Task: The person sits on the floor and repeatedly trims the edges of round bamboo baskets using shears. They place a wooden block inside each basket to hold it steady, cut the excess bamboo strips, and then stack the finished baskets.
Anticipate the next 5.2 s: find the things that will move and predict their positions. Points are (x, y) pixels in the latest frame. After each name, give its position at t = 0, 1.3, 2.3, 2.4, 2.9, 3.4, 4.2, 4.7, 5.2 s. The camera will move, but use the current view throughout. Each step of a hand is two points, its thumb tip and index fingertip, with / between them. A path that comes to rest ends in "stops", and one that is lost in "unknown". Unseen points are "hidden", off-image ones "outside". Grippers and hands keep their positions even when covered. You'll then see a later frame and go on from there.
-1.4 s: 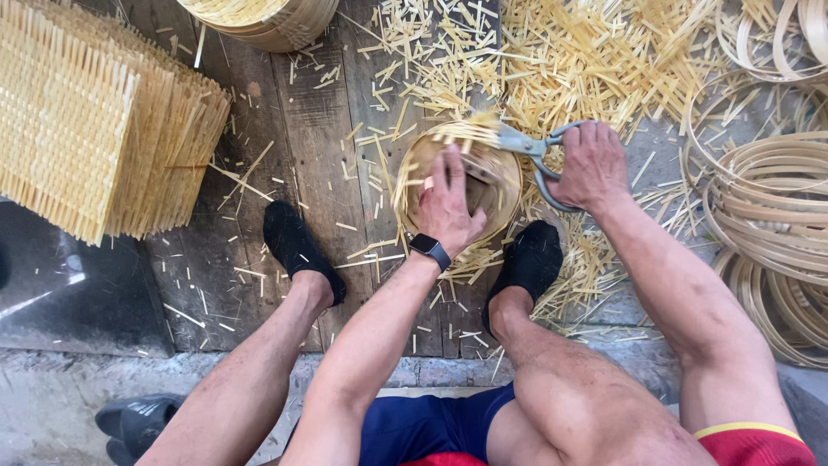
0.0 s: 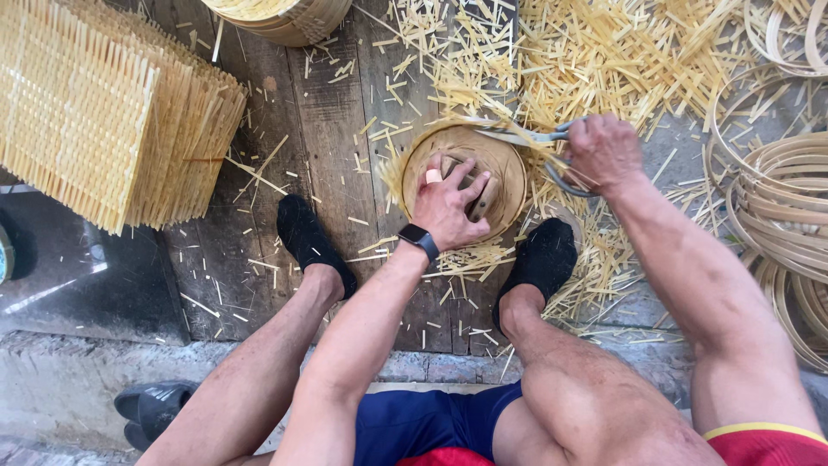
large metal shears: (543, 140) (539, 142) (555, 134) (582, 117) (638, 82) stops
round wooden block with handle: (463, 184) (464, 187) (469, 185) (470, 185) (474, 185) (474, 193) (479, 178) (477, 170) (492, 170)
round woven bamboo basket: (463, 184) (464, 187) (470, 185) (470, 184) (477, 181) (476, 190) (482, 178) (478, 169) (480, 164)
left hand: (482, 224)/(489, 177) (477, 230)/(484, 155) (494, 231)/(503, 160) (497, 231)/(503, 161) (460, 135)/(455, 121) (459, 138)/(456, 127) (427, 195)/(432, 194) (440, 207)/(446, 209) (451, 200)/(447, 164)
right hand: (572, 138)/(591, 143) (571, 142)/(592, 144) (584, 144)/(597, 151) (599, 130)/(614, 145) (541, 165)/(544, 155) (522, 163)/(526, 159) (539, 204)/(531, 197) (516, 204)/(514, 206) (507, 173)/(481, 171)

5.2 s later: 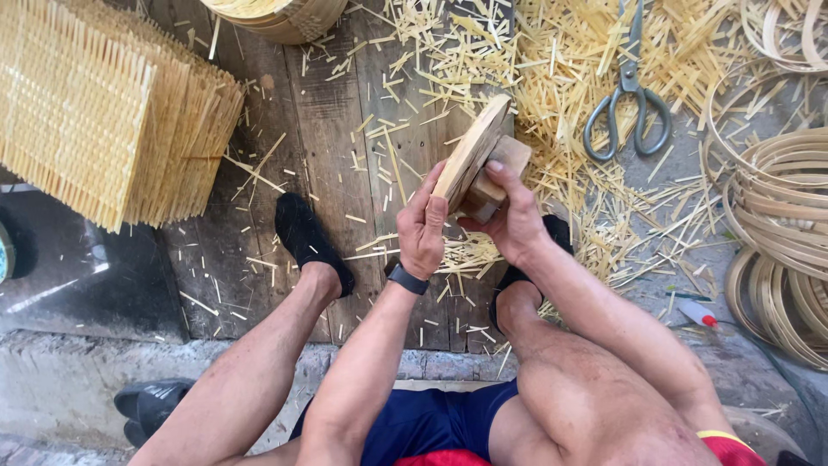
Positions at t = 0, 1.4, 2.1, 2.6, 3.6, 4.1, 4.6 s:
round wooden block with handle: (481, 163) (619, 159) (616, 153) (599, 140) (462, 157) (464, 150) (461, 165)
round woven bamboo basket: (468, 155) (428, 119) outside outside outside outside outside
thin bamboo strip: hidden hidden hidden (226, 67) (220, 89) hidden hidden
left hand: (440, 192)/(437, 158) (421, 191)/(441, 174) (283, 16)/outside (286, 19)/outside (259, 140)/(261, 146) (337, 68)/(310, 32) (266, 11)/outside
right hand: (496, 165)/(472, 165) (600, 171)/(694, 134) (598, 175)/(694, 134) (607, 158)/(663, 127) (530, 181)/(517, 195) (530, 182)/(518, 197) (520, 202)/(514, 205)

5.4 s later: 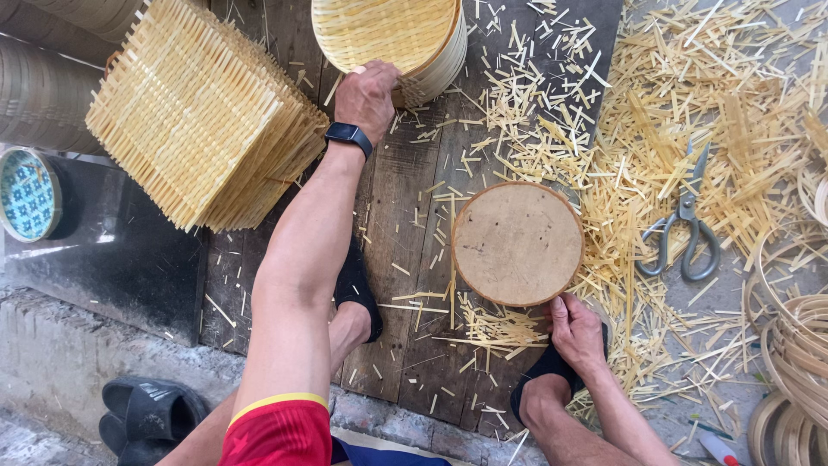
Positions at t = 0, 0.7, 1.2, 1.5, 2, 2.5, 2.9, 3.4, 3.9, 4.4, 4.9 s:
round woven bamboo basket: (386, 23) (394, 30) (406, 48) stops
woven bamboo mat: (184, 114) (184, 114) (184, 114) (200, 114) (217, 111) (492, 191) (519, 234) (497, 217) (525, 238) stops
left hand: (384, 79)/(396, 77) (386, 82)/(400, 76) (354, 39)/(322, 19) (305, 131)/(243, 62) (253, 143)/(266, 149) (491, 286)/(508, 271) (460, 230)/(440, 212) (454, 216)/(432, 195) (492, 204)/(484, 187) (603, 350)/(633, 345) (534, 287)/(532, 357)
right hand: (553, 300)/(549, 298) (554, 303)/(551, 302) (653, 229)/(655, 223) (603, 254)/(631, 236) (575, 280)/(568, 283) (638, 260)/(596, 258) (577, 265)/(583, 259) (661, 255)/(686, 248) (823, 299)/(821, 289) (717, 421)/(754, 412) (555, 379)/(554, 379)

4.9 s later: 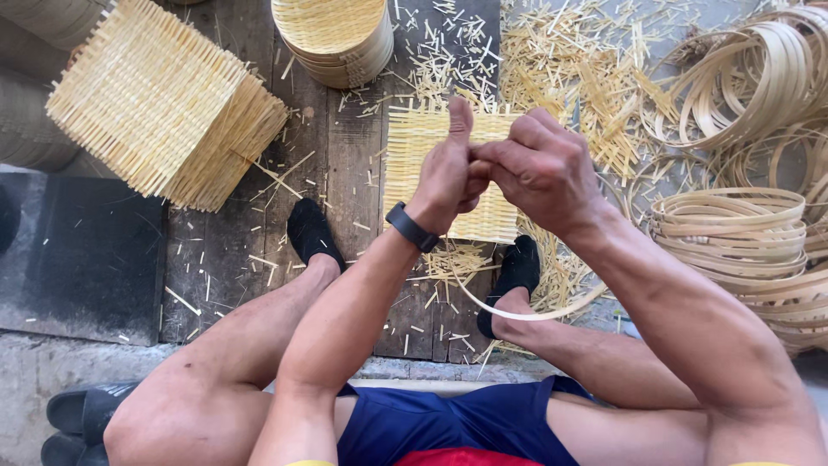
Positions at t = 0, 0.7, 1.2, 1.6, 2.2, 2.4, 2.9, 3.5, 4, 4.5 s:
woven bamboo mat: (453, 175) (453, 175) (453, 175) (453, 175) (453, 175) (453, 175) (453, 175) (455, 133) (456, 137) (452, 151)
thin bamboo hoop: (537, 239) (475, 160) (454, 135) (443, 164) (442, 155) (443, 154) (446, 158) (455, 143) (454, 148) (451, 158)
left hand: (453, 99)/(463, 168) (402, 89)/(402, 118) (375, 104)/(387, 124) (389, 162)/(386, 150) (391, 156)/(382, 151) (391, 154)/(383, 148) (395, 160)/(386, 155) (451, 94)/(448, 84) (446, 99)/(444, 103) (448, 99)/(434, 118)
right hand: (480, 161)/(478, 150) (566, 107)/(535, 135) (530, 122)/(520, 125) (495, 161)/(500, 154) (495, 153)/(499, 147) (496, 153)/(501, 146) (497, 155)/(501, 150) (417, 203)/(420, 151) (417, 191)/(421, 153) (470, 102)/(468, 101)

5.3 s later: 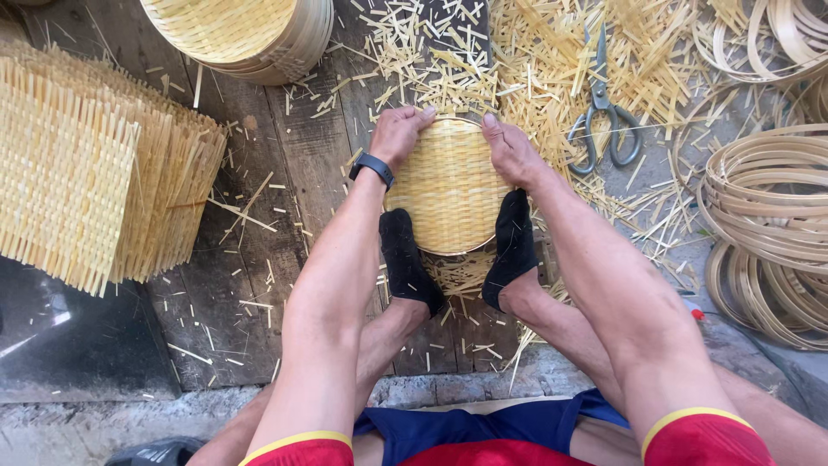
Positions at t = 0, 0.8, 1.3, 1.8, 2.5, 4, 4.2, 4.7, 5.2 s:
large metal shears: (599, 98) (599, 98) (574, 126) (612, 151) (615, 114) (533, 171) (539, 171) (528, 171) (531, 176)
round wooden block with handle: hidden (455, 188) (413, 216) (431, 207) (435, 206) (464, 214) stops
woven bamboo mat: (449, 185) (456, 193) (417, 221) (434, 208) (437, 208) (466, 216) stops
thin bamboo hoop: (449, 185) (453, 183) (413, 216) (431, 207) (435, 206) (464, 214) stops
left hand: (432, 108)/(428, 131) (460, 159)/(427, 149) (379, 263)/(385, 242) (461, 223)/(399, 179) (464, 227)/(403, 183) (487, 247)/(485, 186) (475, 252)/(491, 195) (502, 225)/(464, 182) (495, 242)/(480, 189)
right hand: (489, 111)/(496, 147) (681, 145)/(702, 152) (578, 176)/(600, 154) (606, 203)/(616, 200) (599, 137)/(616, 148) (565, 175)/(578, 170) (557, 182)/(582, 169) (552, 187)/(572, 166) (551, 178)/(572, 169)

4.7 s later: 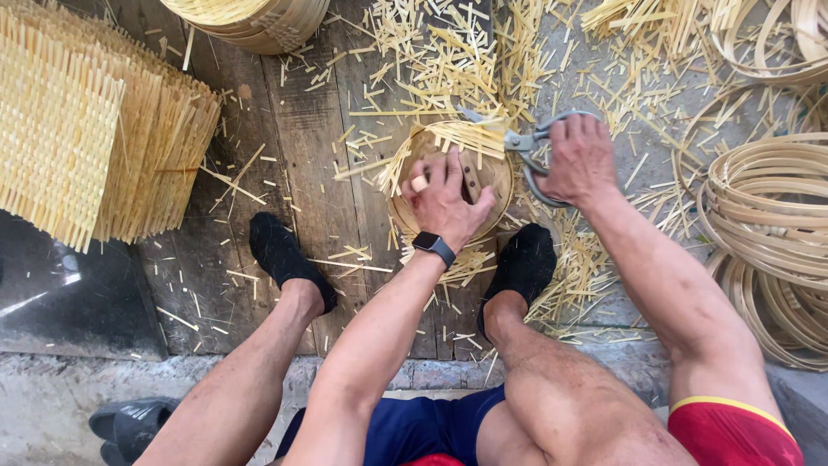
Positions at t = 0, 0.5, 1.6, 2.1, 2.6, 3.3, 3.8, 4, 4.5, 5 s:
large metal shears: (523, 142) (527, 149) (528, 146) (511, 140) (516, 142) (514, 143) (590, 107) stops
round wooden block with handle: (453, 184) (452, 185) (447, 187) (451, 188) (446, 184) (442, 188) (444, 194) (452, 204) stops
woven bamboo mat: (453, 184) (452, 185) (447, 187) (451, 188) (446, 184) (442, 188) (444, 194) (452, 203) stops
thin bamboo hoop: (453, 184) (452, 185) (447, 187) (451, 188) (446, 184) (442, 188) (444, 194) (452, 203) stops
left hand: (490, 194)/(454, 148) (482, 211)/(469, 156) (475, 221)/(461, 157) (456, 240)/(483, 175) (480, 200)/(449, 155) (459, 238)/(472, 185) (439, 140)/(425, 129) (459, 146)/(454, 141) (446, 138)/(444, 123) (405, 183)/(396, 176)
right hand: (546, 161)/(568, 139) (547, 152)/(569, 144) (553, 159)/(564, 138) (546, 159)/(558, 123) (546, 147)/(562, 138) (535, 159)/(559, 133) (578, 150)/(612, 122) (507, 191)/(513, 190) (502, 189)/(511, 182) (507, 201)/(506, 197)

